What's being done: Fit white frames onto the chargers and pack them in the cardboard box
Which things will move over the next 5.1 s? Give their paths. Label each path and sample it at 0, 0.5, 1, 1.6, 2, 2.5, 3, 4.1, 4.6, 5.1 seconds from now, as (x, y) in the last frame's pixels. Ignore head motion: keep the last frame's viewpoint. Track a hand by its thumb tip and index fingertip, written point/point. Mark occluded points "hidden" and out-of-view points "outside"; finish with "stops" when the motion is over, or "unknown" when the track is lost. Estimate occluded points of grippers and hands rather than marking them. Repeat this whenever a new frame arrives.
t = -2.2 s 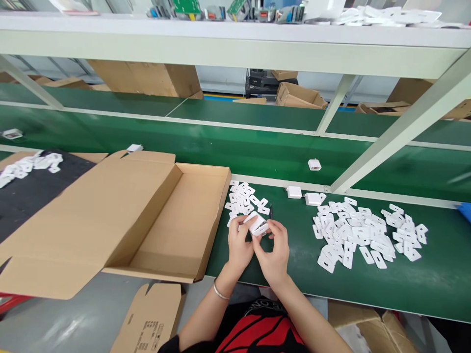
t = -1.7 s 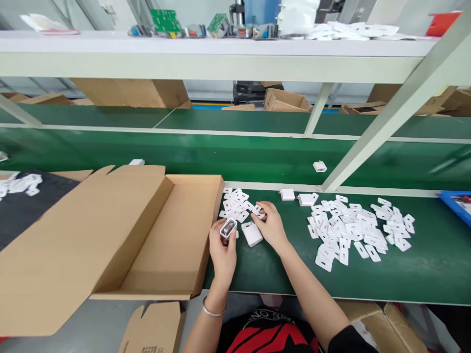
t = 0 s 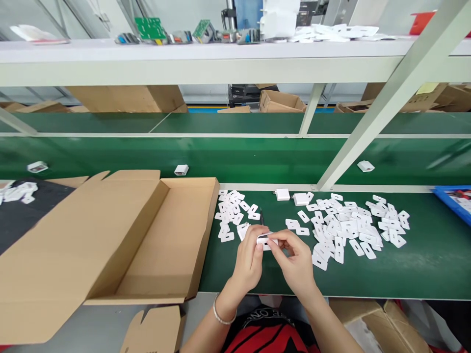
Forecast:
white charger: (263, 240) (263, 245) (269, 243) (263, 241) (250, 234) (242, 232) (243, 236) (259, 250) (264, 240) (235, 241)
stack of white chargers: (243, 230) (243, 230) (243, 230) (243, 230) (243, 230) (245, 242) (245, 244) (260, 258) (265, 250) (245, 250)
white slotted frame: (266, 242) (264, 250) (269, 250) (264, 248) (254, 240) hidden hidden hidden hidden hidden
left hand: (259, 241)/(271, 234) (255, 246)/(268, 239) (261, 242)/(275, 237) (251, 245)/(269, 236) (247, 241)/(256, 232) (249, 245)/(236, 222) (245, 252)/(245, 232) (265, 258)/(262, 237) (269, 247)/(261, 228) (245, 236)/(228, 218)
right hand: (272, 240)/(268, 241) (272, 239)/(270, 229) (278, 239)/(269, 234) (272, 240)/(264, 232) (255, 238)/(251, 225) (252, 237)/(244, 220) (246, 245)/(246, 221) (267, 259)/(262, 229) (288, 249)/(283, 240) (286, 247)/(282, 240)

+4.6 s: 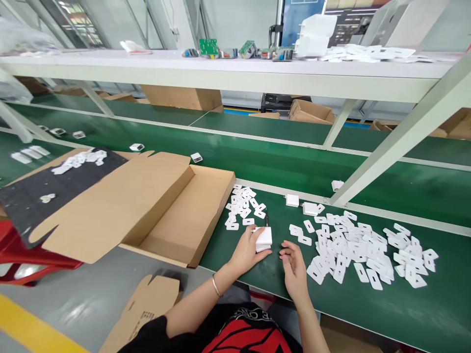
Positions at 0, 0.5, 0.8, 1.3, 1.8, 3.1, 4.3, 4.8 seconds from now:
white charger: (263, 236) (237, 224) (176, 215) (160, 223) (154, 226) (150, 228) stops
stack of white chargers: (263, 246) (244, 233) (173, 221) (156, 234) (149, 239) (141, 240) stops
white charger: (197, 157) (197, 157) (197, 157) (197, 157) (197, 157) (197, 157) (287, 183) (276, 176)
white slotted frame: hidden hidden hidden hidden hidden (297, 230) (302, 227) (300, 190)
left hand: (267, 248)/(264, 227) (247, 229)/(236, 209) (176, 226)/(175, 210) (173, 220)/(164, 216) (156, 231)/(165, 225) (265, 184)/(272, 169) (294, 200)/(295, 185) (279, 196)/(286, 181)
right hand: (285, 253)/(283, 243) (284, 251)/(282, 244) (279, 252)/(276, 246) (248, 254)/(246, 245) (180, 258)/(188, 260) (280, 251)/(275, 248) (305, 229)/(300, 226) (301, 194)/(300, 193)

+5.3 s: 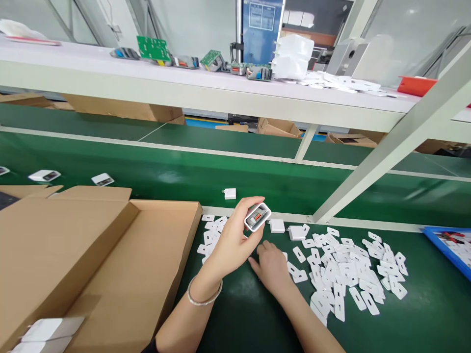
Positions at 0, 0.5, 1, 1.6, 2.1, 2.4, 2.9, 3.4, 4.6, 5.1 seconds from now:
white charger: (257, 217) (256, 219) (257, 220) (257, 222) (257, 222) (257, 222) (257, 222) (259, 221) (176, 204) (144, 227)
white slotted frame: (285, 243) (279, 255) stops
black tweezers: (276, 255) (298, 230) (302, 237) (301, 240) (301, 239) (300, 240) (299, 240) (299, 240) (260, 252) (260, 252)
white charger: (103, 179) (103, 179) (103, 179) (103, 179) (103, 179) (103, 179) (103, 179) (103, 179) (103, 179) (212, 176)
white charger: (44, 176) (44, 176) (44, 176) (44, 176) (44, 176) (44, 176) (44, 176) (44, 176) (44, 176) (213, 184)
left hand: (259, 225)/(265, 201) (258, 224)/(265, 202) (256, 225)/(264, 202) (255, 226)/(263, 203) (256, 225)/(263, 203) (256, 226)/(264, 204) (257, 226)/(264, 204) (256, 225)/(264, 203) (187, 193)/(174, 178) (158, 195)/(135, 186)
right hand: (255, 256)/(258, 255) (296, 222)/(290, 213) (301, 234)/(283, 228) (294, 232)/(276, 231) (296, 231)/(278, 230) (294, 232)/(275, 231) (296, 231)/(278, 231) (300, 230)/(281, 229) (265, 209)/(258, 201) (229, 193)/(231, 186)

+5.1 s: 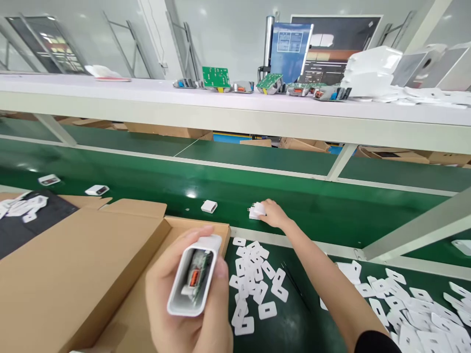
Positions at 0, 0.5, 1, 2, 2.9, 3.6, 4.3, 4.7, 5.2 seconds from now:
white charger: (195, 277) (248, 287) (332, 296) (332, 295) (337, 284) (347, 279) (327, 296) stops
white charger: (260, 208) (289, 246) hidden hidden hidden hidden (293, 249) stops
white charger: (255, 213) (290, 254) hidden hidden hidden hidden hidden (307, 260) (437, 341)
white slotted frame: hidden hidden hidden hidden hidden hidden (350, 305) (355, 301) (392, 306)
left hand: (224, 249)/(200, 238) (268, 270)/(261, 248) (329, 306)/(338, 288) (333, 292)/(340, 283) (345, 298)/(360, 285) (343, 288)/(345, 253) (316, 289)/(313, 268) (292, 256)/(297, 242) (328, 283)/(360, 271)
right hand: (260, 216)/(261, 208) (283, 249)/(283, 235) (338, 310)/(327, 304) (343, 310)/(336, 276) (363, 292)/(327, 261) (364, 274)/(334, 255) (352, 306)/(350, 302) (369, 309)/(353, 292) (408, 302)/(387, 282)

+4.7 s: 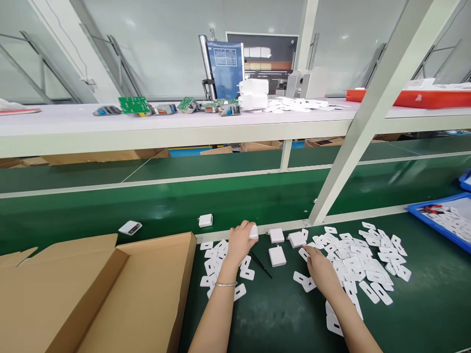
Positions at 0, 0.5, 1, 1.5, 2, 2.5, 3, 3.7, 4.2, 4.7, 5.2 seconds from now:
white charger: (252, 232) (270, 235) (263, 232) (262, 232) (263, 224) (263, 227) (273, 245) (277, 254) stops
white slotted frame: (304, 254) (297, 239) (264, 231) (264, 237) (265, 233) (263, 231) hidden hidden hidden hidden hidden
white charger: (130, 227) (130, 227) (130, 227) (130, 227) (130, 227) (130, 227) (130, 227) (254, 207) (265, 228) (276, 240) (277, 238)
white slotted frame: hidden hidden hidden hidden hidden hidden hidden (295, 274) (295, 274) (298, 264) (293, 241)
left hand: (253, 238)/(256, 225) (265, 242)/(279, 224) (263, 238)/(270, 220) (259, 239)/(266, 221) (260, 235)/(268, 223) (255, 223)/(268, 220) (273, 251)/(275, 232) (239, 228)/(237, 218) (282, 238)/(284, 232) (287, 253)/(289, 236) (285, 245)/(288, 232)
right hand: (312, 255)/(302, 248) (301, 231)/(297, 226) (268, 224)/(268, 223) (263, 229)/(256, 215) (272, 230)/(265, 212) (268, 221)/(263, 218) (278, 253)/(273, 238) (256, 212)/(253, 202) (285, 251)/(285, 235) (300, 263)/(297, 268) (297, 236)/(294, 235)

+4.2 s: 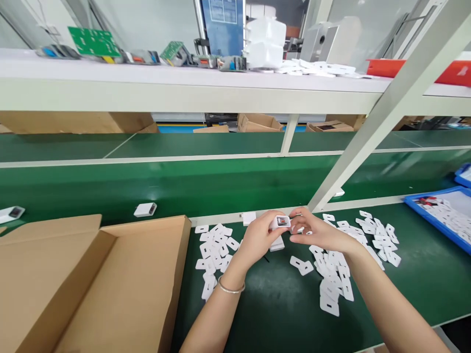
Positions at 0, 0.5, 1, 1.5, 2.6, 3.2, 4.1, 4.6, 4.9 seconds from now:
white charger: (280, 223) (293, 239) (290, 234) (291, 232) (288, 234) (288, 222) (276, 237) stops
white slotted frame: (297, 262) (297, 251) (306, 235) (290, 233) (288, 236) (290, 227) hidden hidden hidden
white charger: (145, 210) (145, 210) (145, 210) (145, 210) (145, 210) (145, 210) (237, 212) (277, 213) (278, 219)
left hand: (284, 227)/(287, 220) (296, 246)/(299, 228) (291, 236)/(295, 222) (281, 233)/(293, 222) (279, 227)/(293, 220) (285, 226)/(295, 218) (259, 214)/(259, 199) (282, 231)/(282, 202) (284, 224)/(283, 208)
right hand: (288, 240)/(287, 223) (299, 250)/(295, 255) (307, 228)/(303, 226) (290, 226)/(292, 209) (285, 226)/(281, 217) (293, 222)/(282, 211) (284, 197)/(283, 191) (271, 209)/(272, 199) (303, 253)/(297, 237)

